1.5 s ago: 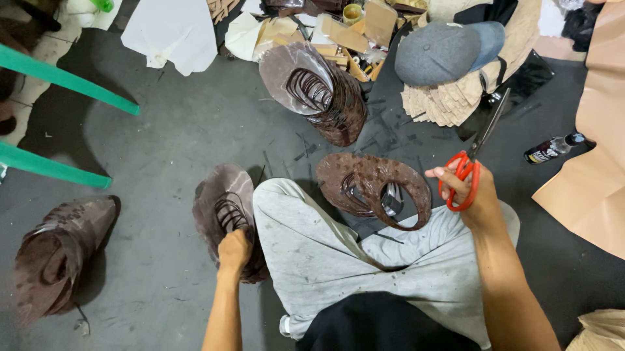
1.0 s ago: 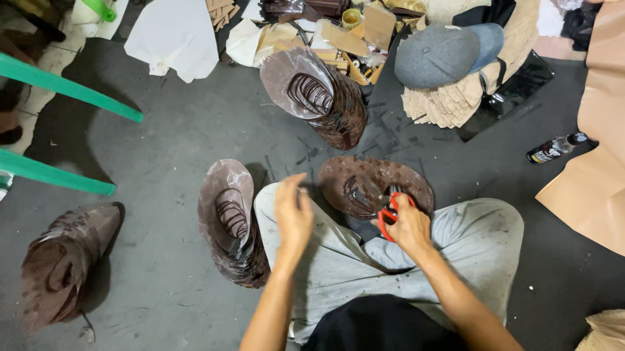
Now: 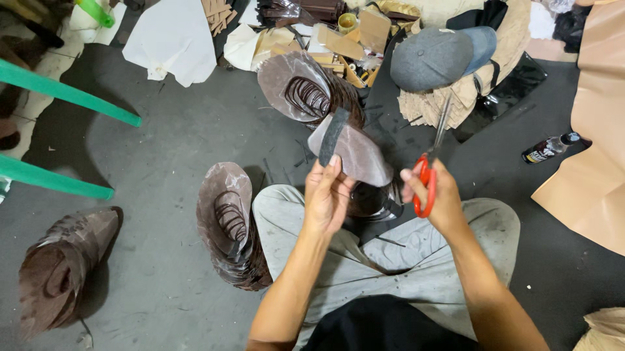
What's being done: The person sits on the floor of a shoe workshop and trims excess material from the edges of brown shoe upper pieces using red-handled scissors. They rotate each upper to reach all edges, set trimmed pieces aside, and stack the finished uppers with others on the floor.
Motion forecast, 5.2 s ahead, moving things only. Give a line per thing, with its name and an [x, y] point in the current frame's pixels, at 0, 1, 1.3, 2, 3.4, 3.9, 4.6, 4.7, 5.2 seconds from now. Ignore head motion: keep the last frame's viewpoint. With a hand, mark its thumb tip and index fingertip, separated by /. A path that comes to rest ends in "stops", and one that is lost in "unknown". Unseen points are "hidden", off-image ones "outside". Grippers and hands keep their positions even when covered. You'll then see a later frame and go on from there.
red-handled scissors: [431, 161] [414, 174] [411, 167] [428, 172] [425, 169] [418, 166] [437, 129] [424, 139] [431, 144]
brown shoe upper: [352, 151] [339, 151] [349, 151] [339, 140] [361, 162] [369, 165] [385, 173] [387, 190] [374, 178]
left hand: [336, 159]/[342, 150] [328, 143]/[328, 131] [345, 150]/[340, 136] [344, 153]/[343, 139] [363, 165]/[367, 157] [373, 173]/[378, 163] [368, 168]/[350, 171] [383, 184]/[370, 157] [378, 179]/[368, 139]
right hand: [400, 165]/[409, 168] [404, 198]/[429, 171] [401, 192]/[428, 167] [416, 195]/[436, 170] [428, 203]/[448, 165] [423, 197]/[442, 162] [420, 169]/[424, 153] [415, 178]/[416, 161] [403, 171]/[424, 150]

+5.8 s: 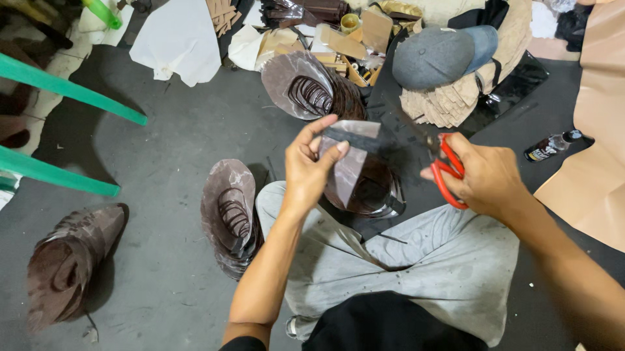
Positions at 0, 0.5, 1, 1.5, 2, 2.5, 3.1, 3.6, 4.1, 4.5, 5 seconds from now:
red-handled scissors: [436, 156] [431, 150] [428, 153] [428, 154] [425, 153] [422, 151] [453, 126] [443, 159] [482, 137] [475, 136] [502, 136]
brown shoe upper: [349, 161] [352, 162] [352, 159] [359, 158] [362, 162] [369, 165] [387, 138] [358, 136] [377, 163] [372, 164] [374, 146]
left hand: [346, 147]/[338, 118] [344, 141]/[336, 111] [348, 141]/[330, 105] [344, 141]/[339, 129] [352, 145]/[348, 132] [356, 147]/[352, 135] [357, 145]/[347, 126] [333, 143]/[345, 131] [304, 136]/[327, 131] [323, 167]/[334, 139] [320, 164]/[312, 156]
right hand: [426, 174]/[446, 146] [433, 178]/[452, 138] [436, 184]/[451, 146] [438, 184]/[450, 146] [436, 180]/[447, 143] [431, 179]/[445, 145] [412, 130]/[426, 120] [430, 133]/[412, 139] [439, 118]/[451, 113] [422, 160]/[437, 136] [455, 143]/[475, 134]

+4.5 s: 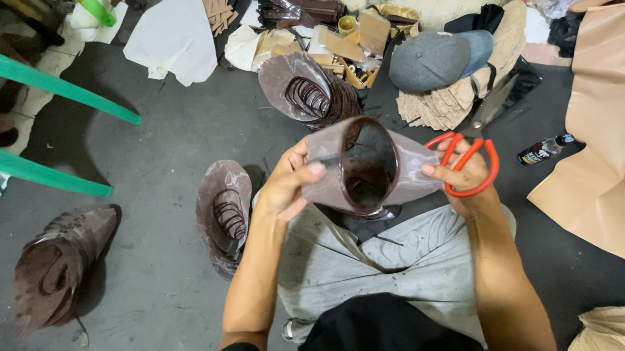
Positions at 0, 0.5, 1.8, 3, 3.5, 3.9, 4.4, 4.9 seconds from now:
red-handled scissors: [471, 139] [497, 139] [509, 131] [417, 170] [378, 191] [435, 162] [468, 163] [446, 151]
brown shoe upper: [369, 166] [371, 148] [385, 157] [225, 204] stops
brown shoe upper: [371, 200] [371, 200] [371, 200] [371, 200] [349, 185] [360, 138] [409, 118] [351, 158]
left hand: [321, 169]/[332, 141] [317, 166]/[310, 158] [294, 190]/[305, 148] [245, 194]/[244, 184] [310, 202]/[317, 196] [366, 196]/[354, 180] [358, 201]/[338, 169] [350, 162]/[348, 153]
right hand: [419, 162]/[434, 139] [451, 145]/[471, 137] [450, 149]/[467, 129] [393, 174]/[399, 167] [358, 186]/[365, 170] [390, 158]/[404, 152] [415, 165]/[437, 159] [417, 169]/[429, 166]

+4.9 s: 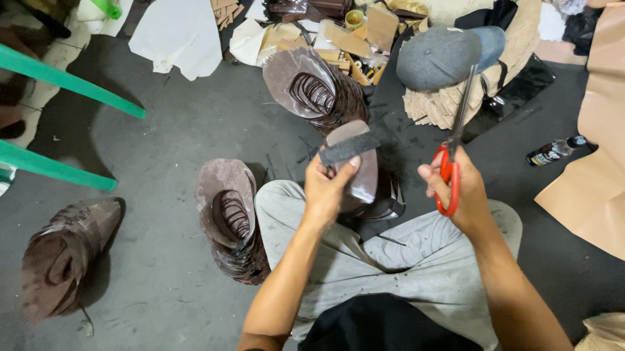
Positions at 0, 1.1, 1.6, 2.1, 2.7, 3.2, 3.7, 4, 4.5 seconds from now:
red-handled scissors: [452, 151] [431, 155] [432, 155] [412, 164] [416, 165] [437, 166] [432, 161] stops
brown shoe upper: [353, 161] [376, 192] [343, 149] [345, 149] [348, 150] [344, 143] [361, 161] [365, 153] [368, 158]
left hand: [353, 160]/[352, 151] [363, 167]/[353, 148] [344, 155]/[345, 146] [346, 151]/[350, 140] [349, 151]/[338, 133] [346, 149]/[343, 131] [360, 151]/[365, 135] [366, 143]/[371, 132] [370, 151]/[375, 140]
right hand: [422, 169]/[434, 166] [400, 194]/[412, 171] [409, 173]/[425, 163] [401, 190]/[428, 162] [408, 191]/[431, 163] [423, 197]/[445, 159] [430, 200]/[454, 155] [432, 199]/[459, 153] [436, 197]/[462, 158]

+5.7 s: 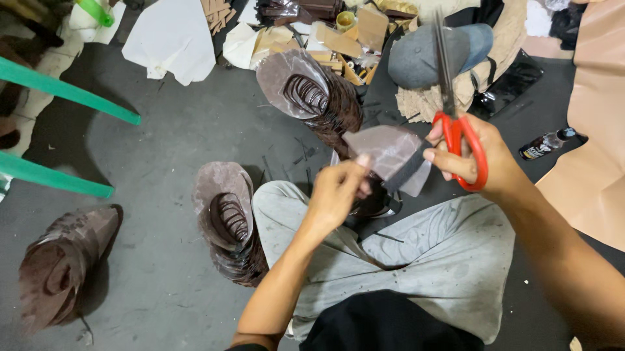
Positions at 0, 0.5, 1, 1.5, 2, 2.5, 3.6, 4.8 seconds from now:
red-handled scissors: [450, 117] [440, 134] [434, 162] [429, 164] [430, 166] [432, 168] [429, 165] [423, 162]
brown shoe upper: [389, 158] [365, 175] [353, 153] [358, 156] [357, 161] [358, 162] [360, 162] [371, 168]
left hand: [373, 164]/[368, 179] [364, 166]/[351, 156] [342, 145]/[334, 124] [350, 147]/[343, 138] [352, 149]/[344, 142] [351, 149]/[344, 142] [355, 150]/[346, 142] [366, 157]/[357, 150]
right hand: [429, 157]/[435, 142] [423, 165]/[439, 146] [431, 196]/[453, 152] [426, 196]/[450, 150] [434, 202]/[451, 157] [436, 205]/[457, 165] [433, 199]/[453, 158] [430, 194]/[451, 156]

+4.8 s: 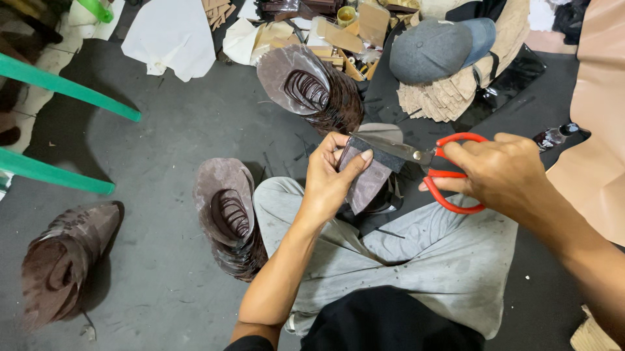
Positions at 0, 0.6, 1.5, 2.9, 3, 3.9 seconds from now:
red-handled scissors: [425, 158] [450, 161] [442, 170] [451, 156] [455, 140] [450, 170]
brown shoe upper: [372, 164] [359, 149] [361, 160] [377, 160] [378, 170] [359, 162]
left hand: [367, 153]/[358, 146] [351, 143]/[346, 130] [359, 152]/[351, 139] [367, 155]/[372, 149] [371, 163]/[374, 159] [338, 177]/[349, 157]
right hand: [432, 190]/[453, 151] [446, 194]/[470, 162] [443, 204]/[464, 166] [441, 169]/[459, 149] [434, 171]/[452, 157] [437, 167]/[428, 174]

